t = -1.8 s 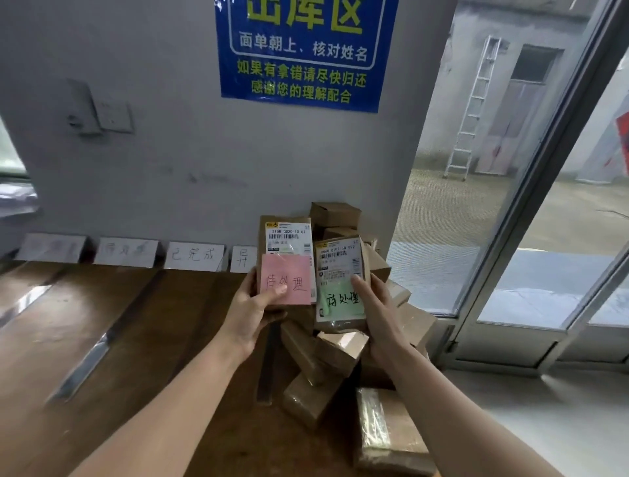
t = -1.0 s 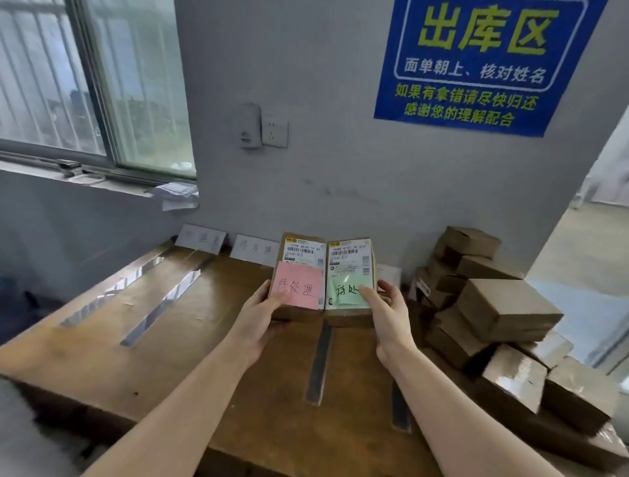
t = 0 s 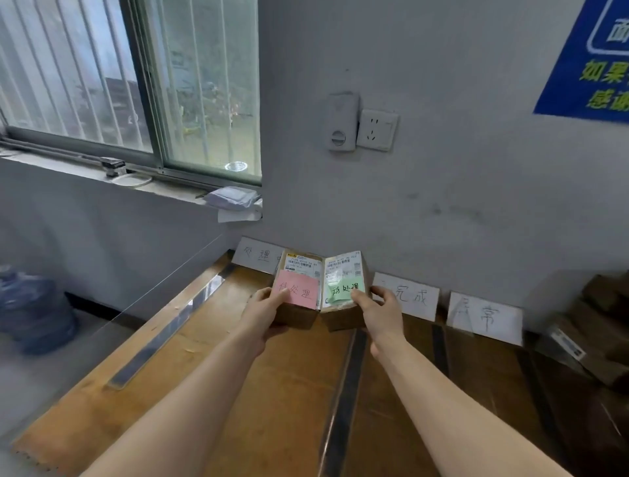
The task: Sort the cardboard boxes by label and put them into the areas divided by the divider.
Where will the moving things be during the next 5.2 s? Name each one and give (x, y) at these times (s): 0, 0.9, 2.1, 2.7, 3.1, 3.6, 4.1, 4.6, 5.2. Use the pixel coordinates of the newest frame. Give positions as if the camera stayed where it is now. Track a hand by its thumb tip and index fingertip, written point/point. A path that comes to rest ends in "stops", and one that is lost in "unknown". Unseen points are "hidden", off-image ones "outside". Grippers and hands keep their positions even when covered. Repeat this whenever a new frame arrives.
small box with green 待处理 note: (344, 288) (330, 295) (336, 303) stops
left hand: (288, 291)/(279, 291) (291, 297)/(288, 305) (305, 305)/(290, 283) (301, 310)/(299, 285) (277, 299)/(283, 261) (270, 292)/(272, 269) (275, 290)/(275, 269) (276, 294)/(272, 270) (286, 290)/(291, 273)
right hand: (353, 289)/(368, 283) (335, 284)/(344, 290) (320, 308)/(329, 295) (322, 312)/(322, 293) (316, 308)/(323, 291) (305, 307)/(315, 290) (291, 303)/(302, 288) (291, 304)/(302, 289) (325, 307)/(334, 292)

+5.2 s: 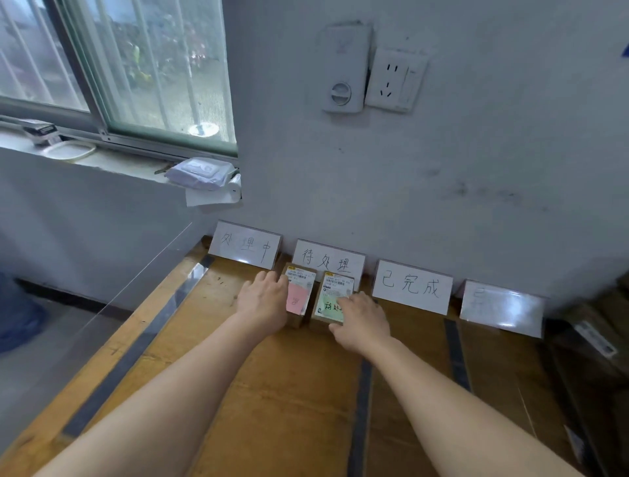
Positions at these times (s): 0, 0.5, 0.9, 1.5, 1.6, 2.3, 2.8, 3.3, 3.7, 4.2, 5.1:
left hand: (278, 303)/(284, 278) (330, 330)/(339, 299) (411, 415)/(416, 378) outside outside outside outside outside outside outside outside
right hand: (329, 322)/(338, 299) (423, 365)/(433, 331) outside/(563, 453) outside outside outside outside outside outside outside outside

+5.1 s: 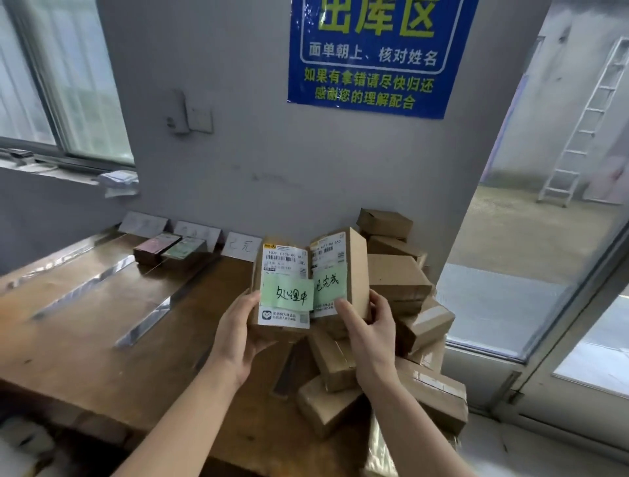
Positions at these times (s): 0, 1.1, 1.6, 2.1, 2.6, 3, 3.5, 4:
small box with green 处理中 note: (283, 289) (128, 274) (164, 242) (184, 237) (187, 237) (188, 239) (176, 224) (138, 213)
small box with green 已完成 note: (338, 275) (164, 269) (207, 253) (214, 260) stops
left hand: (261, 292)/(275, 288) (93, 270)/(100, 266) (141, 233)/(141, 234) (162, 227)/(164, 229) (164, 225)/(167, 227) (167, 227)/(169, 230) (152, 217)/(156, 217) (109, 202)/(114, 205)
right hand: (335, 301)/(359, 286) (160, 274)/(186, 280) (206, 254)/(222, 261) (214, 264)/(225, 270) (214, 266)/(226, 273) (219, 264)/(231, 269) (168, 209)/(176, 211) (124, 199)/(133, 199)

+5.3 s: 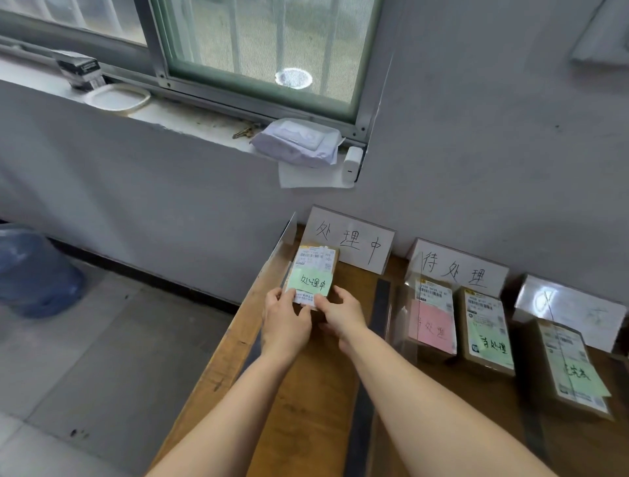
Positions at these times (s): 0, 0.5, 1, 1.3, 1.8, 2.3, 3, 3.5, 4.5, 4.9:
left hand: (305, 300)/(290, 284) (320, 298)/(308, 270) (412, 294)/(416, 268) outside outside outside outside outside unknown
right hand: (317, 297)/(333, 285) (331, 296)/(347, 280) (489, 333)/(497, 302) outside unknown

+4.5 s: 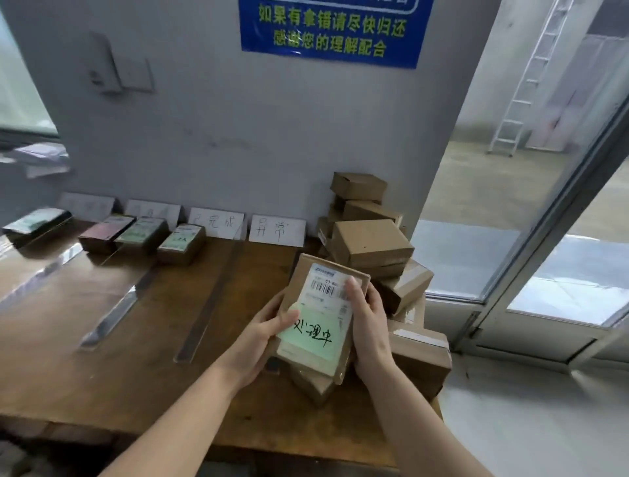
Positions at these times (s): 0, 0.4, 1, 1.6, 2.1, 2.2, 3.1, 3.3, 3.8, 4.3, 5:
glossy taped box with shipping label and green note: (321, 317) (200, 269) (21, 249) outside outside (2, 202) (59, 219) (67, 223) (72, 228) (63, 223) (59, 227)
left hand: (303, 310)/(302, 296) (162, 268)/(179, 255) outside outside outside outside (15, 221)/(24, 213) (24, 223)/(32, 215) (32, 228)/(40, 220) (22, 228)/(30, 218) (12, 225)/(24, 214)
right hand: (342, 283)/(354, 277) (211, 269)/(230, 251) (13, 234)/(49, 231) outside outside/(0, 191) outside/(5, 192) (38, 225)/(58, 216) (45, 229)/(65, 221) (51, 234)/(70, 223) (32, 227)/(48, 212) (50, 235)/(69, 218)

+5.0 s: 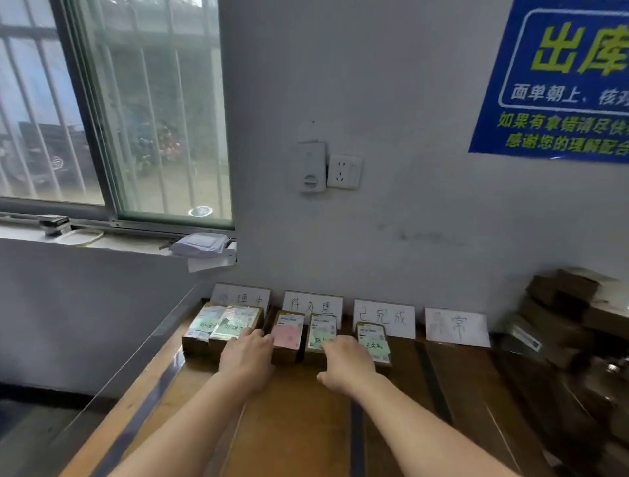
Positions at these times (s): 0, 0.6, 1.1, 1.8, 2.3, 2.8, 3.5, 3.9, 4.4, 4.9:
large plain box with green note: hidden outside outside outside outside outside outside outside (601, 392) (470, 383)
left hand: (272, 356)/(273, 338) (427, 390)/(422, 362) (595, 419)/(587, 385) outside outside outside outside outside (600, 430)/(579, 406) (458, 415)/(449, 392)
right hand: (319, 369)/(323, 342) (480, 419)/(480, 386) outside outside outside outside outside outside outside (543, 388)/(513, 366)

